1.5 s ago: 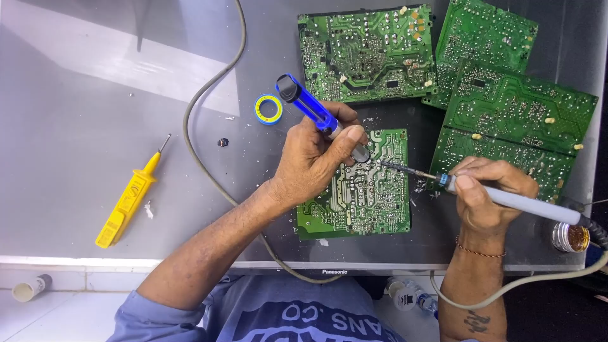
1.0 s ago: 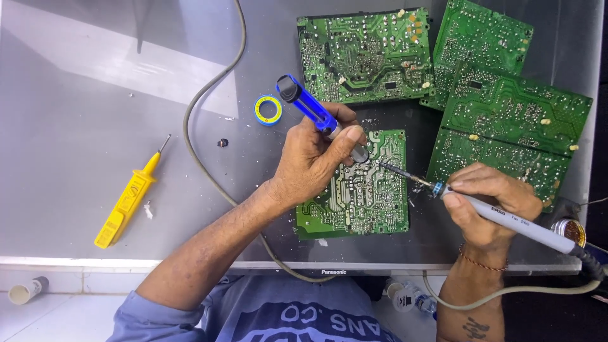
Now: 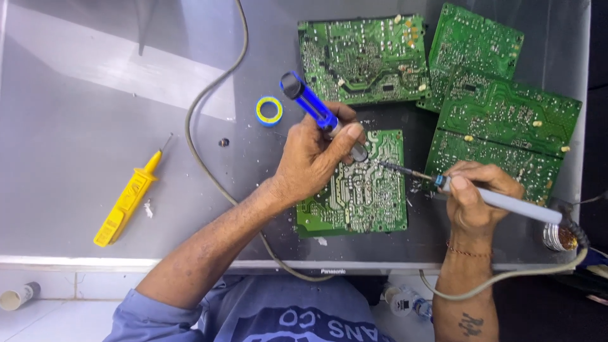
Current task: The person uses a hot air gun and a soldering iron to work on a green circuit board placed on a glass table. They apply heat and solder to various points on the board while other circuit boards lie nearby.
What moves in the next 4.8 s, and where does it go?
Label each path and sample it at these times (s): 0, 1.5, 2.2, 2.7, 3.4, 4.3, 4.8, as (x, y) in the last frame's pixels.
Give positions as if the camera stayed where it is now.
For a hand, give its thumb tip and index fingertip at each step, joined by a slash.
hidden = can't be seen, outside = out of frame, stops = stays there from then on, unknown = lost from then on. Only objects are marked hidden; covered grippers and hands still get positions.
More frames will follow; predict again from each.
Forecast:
grey corded soldering iron: (477, 193) (479, 175) (479, 155) (476, 155) (475, 153) stops
right hand: (456, 176)/(457, 178) (453, 159)/(455, 164) (455, 147)/(456, 150) (453, 146)/(455, 149) stops

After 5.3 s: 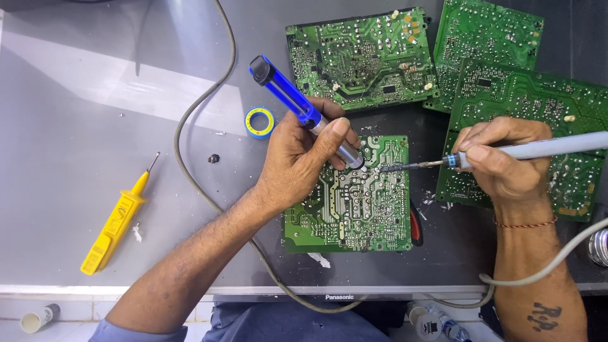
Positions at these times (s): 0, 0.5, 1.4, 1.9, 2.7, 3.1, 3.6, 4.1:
grey corded soldering iron: (497, 154) (498, 171) (498, 174) (502, 165) (502, 158) (498, 151) (498, 159) (498, 164)
right hand: (473, 149)/(469, 151) (465, 161)/(470, 158) (457, 167)/(463, 162) (473, 157)/(478, 151) (473, 152)/(476, 151) (472, 147)/(468, 144) (471, 152)/(475, 150) (476, 150)/(478, 152)

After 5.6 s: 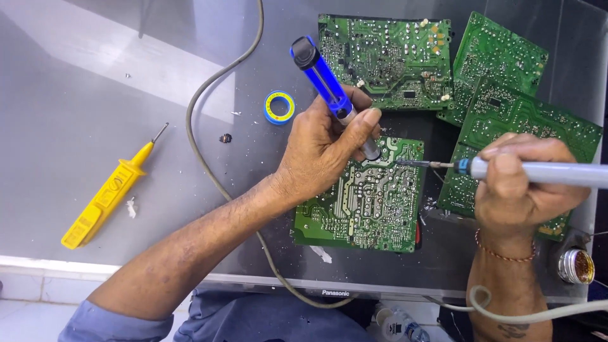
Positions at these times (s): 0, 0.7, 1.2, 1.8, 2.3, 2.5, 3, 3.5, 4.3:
grey corded soldering iron: (516, 171) (509, 169) (508, 173) (496, 129) (499, 143) stops
right hand: (503, 152)/(502, 161) (488, 149)/(490, 154) (471, 148)/(477, 156) (440, 123)/(448, 128) (443, 130)/(450, 141) (450, 127)/(458, 139) (443, 130)/(452, 141) stops

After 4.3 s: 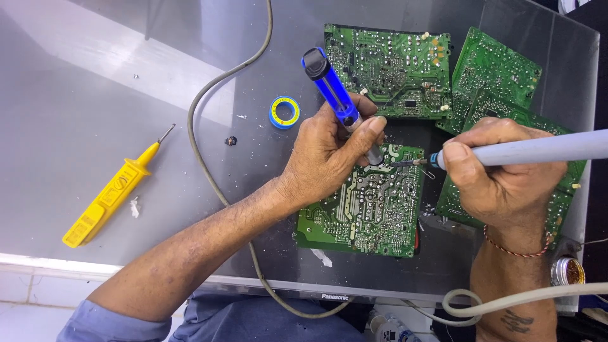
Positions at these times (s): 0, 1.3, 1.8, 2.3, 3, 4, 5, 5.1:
grey corded soldering iron: (502, 154) (499, 155) (499, 155) (499, 156) (501, 156) (502, 155) (523, 178) (519, 177)
right hand: (448, 139)/(455, 151) (446, 138)/(451, 150) (446, 140)/(451, 152) (447, 140)/(453, 150) (448, 141)/(452, 151) (448, 140)/(453, 148) (504, 157)/(511, 163) (497, 156)/(505, 162)

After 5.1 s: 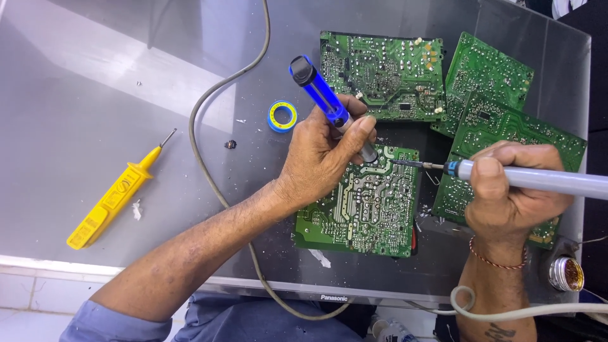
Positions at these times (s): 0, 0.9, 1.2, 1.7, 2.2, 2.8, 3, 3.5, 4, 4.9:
blue and silver desoldering pump: (335, 113) (336, 114) (336, 113) (337, 114) (337, 113) (330, 112) (330, 113) (331, 118) (321, 112) (319, 110)
grey corded soldering iron: (509, 176) (497, 179) (496, 180) (496, 183) (496, 182) (495, 183) (496, 184) (490, 182) (486, 180) (478, 169)
left hand: (367, 122)/(363, 113) (367, 121)/(364, 112) (366, 122)/(362, 114) (367, 122)/(363, 113) (367, 122)/(362, 113) (362, 120)/(358, 110) (361, 120)/(358, 111) (364, 127)/(357, 117) (352, 120)/(347, 107) (349, 119)/(345, 106)
right hand: (488, 156)/(496, 161) (467, 159)/(481, 167) (466, 159)/(480, 169) (469, 164)/(484, 171) (467, 162)/(482, 169) (466, 163)/(480, 170) (467, 163)/(481, 169) (466, 164)/(475, 169) (474, 161)/(483, 165) (477, 151)/(487, 159)

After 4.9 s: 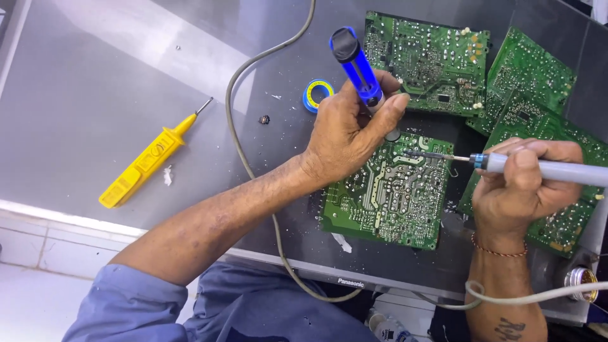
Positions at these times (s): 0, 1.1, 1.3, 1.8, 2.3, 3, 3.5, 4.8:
blue and silver desoldering pump: (369, 89) (367, 89) (368, 89) (368, 83) (361, 67) (364, 95) (365, 100) (365, 101)
grey corded soldering iron: (521, 167) (506, 178) (508, 177) (503, 181) (492, 189) (485, 180) stops
left hand: (402, 100)/(396, 88) (400, 101)/(395, 86) (400, 101)/(395, 85) (397, 97)/(392, 90) (388, 81)/(388, 80) (379, 125)/(362, 106) (377, 127)/(360, 111) (376, 128)/(359, 114)
right hand: (523, 149)/(531, 159) (502, 160)/(508, 165) (500, 161)/(505, 166) (497, 162)/(504, 168) (483, 172)/(493, 177) (484, 164)/(492, 166) stops

